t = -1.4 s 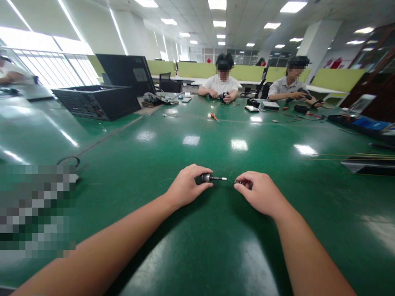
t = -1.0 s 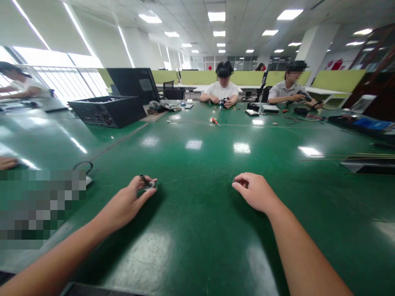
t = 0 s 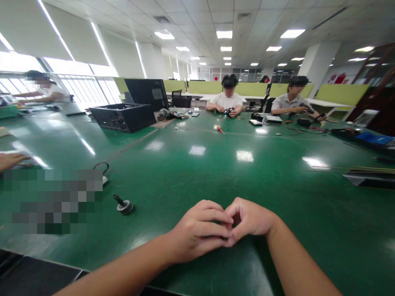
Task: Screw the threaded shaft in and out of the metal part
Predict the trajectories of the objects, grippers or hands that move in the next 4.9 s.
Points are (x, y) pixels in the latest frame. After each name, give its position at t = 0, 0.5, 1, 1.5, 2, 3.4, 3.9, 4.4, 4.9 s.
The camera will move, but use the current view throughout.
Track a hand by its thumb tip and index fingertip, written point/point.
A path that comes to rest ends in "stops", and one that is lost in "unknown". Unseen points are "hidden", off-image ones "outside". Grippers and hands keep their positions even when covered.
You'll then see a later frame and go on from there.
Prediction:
silver cylindrical metal part with dark shaft: (124, 206) (124, 206) (124, 206) (127, 208) (183, 192) (221, 189) stops
black thread-like coil spring: (178, 190) (103, 183) (112, 193) (118, 200) (182, 191) (232, 191) stops
left hand: (229, 245)/(239, 241) (117, 183)/(110, 177) (119, 195)/(116, 190) (130, 204)/(127, 199) (187, 198)/(187, 180) (225, 196)/(223, 189) stops
right hand: (228, 250)/(223, 241) (227, 235)/(215, 218) (226, 233)/(215, 216) (225, 233)/(214, 215) (231, 201)/(226, 189) (231, 195)/(229, 194) stops

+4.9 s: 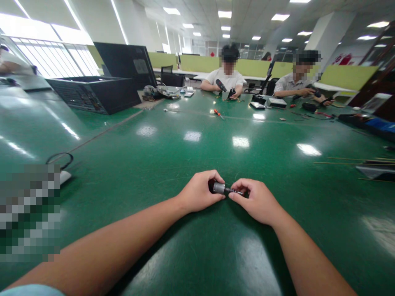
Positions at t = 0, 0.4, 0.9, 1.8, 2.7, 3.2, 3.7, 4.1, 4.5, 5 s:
silver cylindrical metal part with dark shaft: (220, 188) (220, 189) (220, 188) (221, 188) (222, 189) (222, 186) (154, 179) (86, 207) (53, 230) (53, 230)
black thread-like coil spring: (233, 192) (234, 192) (234, 193) (234, 194) (233, 195) (235, 195) (234, 194) (233, 195) (221, 199) (224, 232)
left hand: (223, 196)/(222, 187) (223, 196)/(223, 187) (222, 196)/(223, 187) (222, 197)/(224, 187) (223, 197)/(226, 187) (228, 197)/(226, 184) (163, 187)/(162, 175) (96, 209)/(97, 199) (113, 209)/(95, 183) (238, 258)/(247, 237)
right hand: (232, 195)/(231, 194) (232, 195)/(231, 195) (232, 196)/(231, 196) (232, 198)/(231, 197) (232, 198)/(231, 197) (230, 198)/(227, 197) (232, 199)/(230, 198) (232, 199)/(230, 198) (223, 206)/(218, 203) (226, 248)/(219, 239)

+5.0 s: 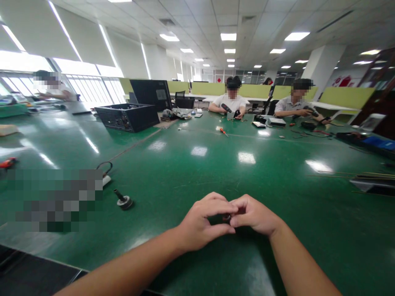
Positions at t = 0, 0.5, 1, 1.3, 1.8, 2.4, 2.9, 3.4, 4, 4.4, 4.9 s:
silver cylindrical metal part with dark shaft: (124, 201) (124, 201) (124, 201) (125, 205) (202, 184) (222, 195) (222, 194) (222, 194) (223, 195) stops
black thread-like coil spring: (226, 217) (123, 175) (116, 191) (116, 197) (204, 180) (233, 198) (234, 198) (234, 197) (234, 199) (235, 200) (236, 202)
left hand: (236, 234)/(241, 218) (136, 179)/(129, 172) (120, 193)/(116, 187) (129, 203)/(125, 197) (205, 195)/(204, 181) (227, 204)/(231, 194) (227, 203)/(230, 192) (226, 203)/(230, 192) (226, 203)/(231, 193) (227, 206)/(232, 196) (227, 207)/(232, 198)
right hand: (228, 228)/(223, 224) (226, 222)/(220, 213) (225, 224)/(218, 213) (225, 225)/(218, 213) (231, 202)/(228, 191) (233, 205)/(230, 199) (230, 201)/(230, 201) (230, 197)/(229, 201) (231, 204)/(229, 200) stops

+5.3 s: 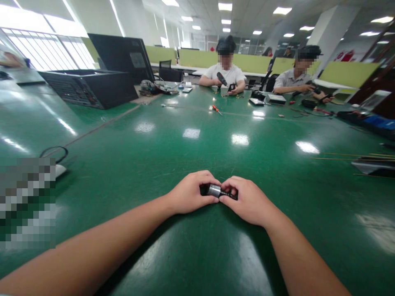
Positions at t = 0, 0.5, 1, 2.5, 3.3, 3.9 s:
silver cylindrical metal part with dark shaft: (215, 191) (215, 191) (216, 191) (215, 187) (142, 172) (65, 217)
black thread-like coil spring: (228, 195) (229, 196) (229, 197) (230, 189) (236, 185) hidden
left hand: (219, 200)/(224, 190) (219, 201)/(224, 190) (219, 201)/(225, 190) (219, 196)/(222, 185) (153, 182)/(149, 171) (103, 210)/(85, 186)
right hand: (223, 198)/(221, 194) (223, 200)/(222, 196) (223, 201)/(222, 196) (226, 195)/(221, 189) (233, 189)/(232, 187) (218, 207)/(220, 204)

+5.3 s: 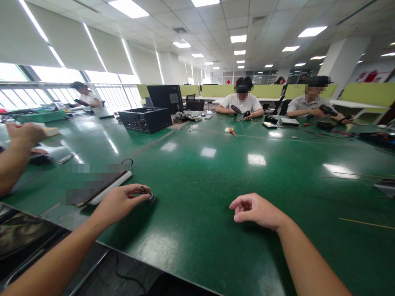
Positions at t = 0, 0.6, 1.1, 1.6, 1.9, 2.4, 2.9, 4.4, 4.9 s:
silver cylindrical metal part with dark shaft: (150, 197) (207, 183) (230, 189) stops
black thread-like coil spring: (143, 190) (211, 180) (241, 192) (242, 194) (242, 194) (243, 195) stops
left hand: (153, 195)/(151, 192) (211, 191)/(211, 180) (234, 197)/(236, 186) (234, 198)/(236, 189) (233, 198)/(236, 190) (233, 198)/(237, 190) stops
right hand: (234, 221)/(230, 211) (243, 198)/(241, 190) (242, 200)/(238, 189) (240, 197)/(237, 193) (240, 196)/(238, 196) (240, 197)/(240, 197) (241, 198)/(240, 198) (240, 200)/(237, 197) (239, 203)/(238, 198)

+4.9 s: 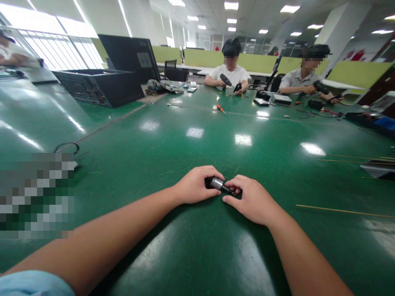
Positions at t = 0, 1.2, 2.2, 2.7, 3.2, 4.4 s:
silver cylindrical metal part with dark shaft: (217, 183) (218, 183) (212, 185) (205, 173) (108, 195) (20, 246)
black thread-like coil spring: (230, 192) (231, 192) (229, 191) (238, 189) (232, 191) (192, 240)
left hand: (221, 193)/(226, 182) (221, 193)/(225, 182) (220, 195)/(225, 183) (216, 182)/(216, 171) (123, 197)/(125, 186) (200, 246)/(204, 234)
right hand: (226, 198)/(224, 191) (225, 198)/(224, 192) (227, 194)/(227, 193) (237, 193)/(236, 194) (233, 196)/(232, 195) (224, 247)/(216, 232)

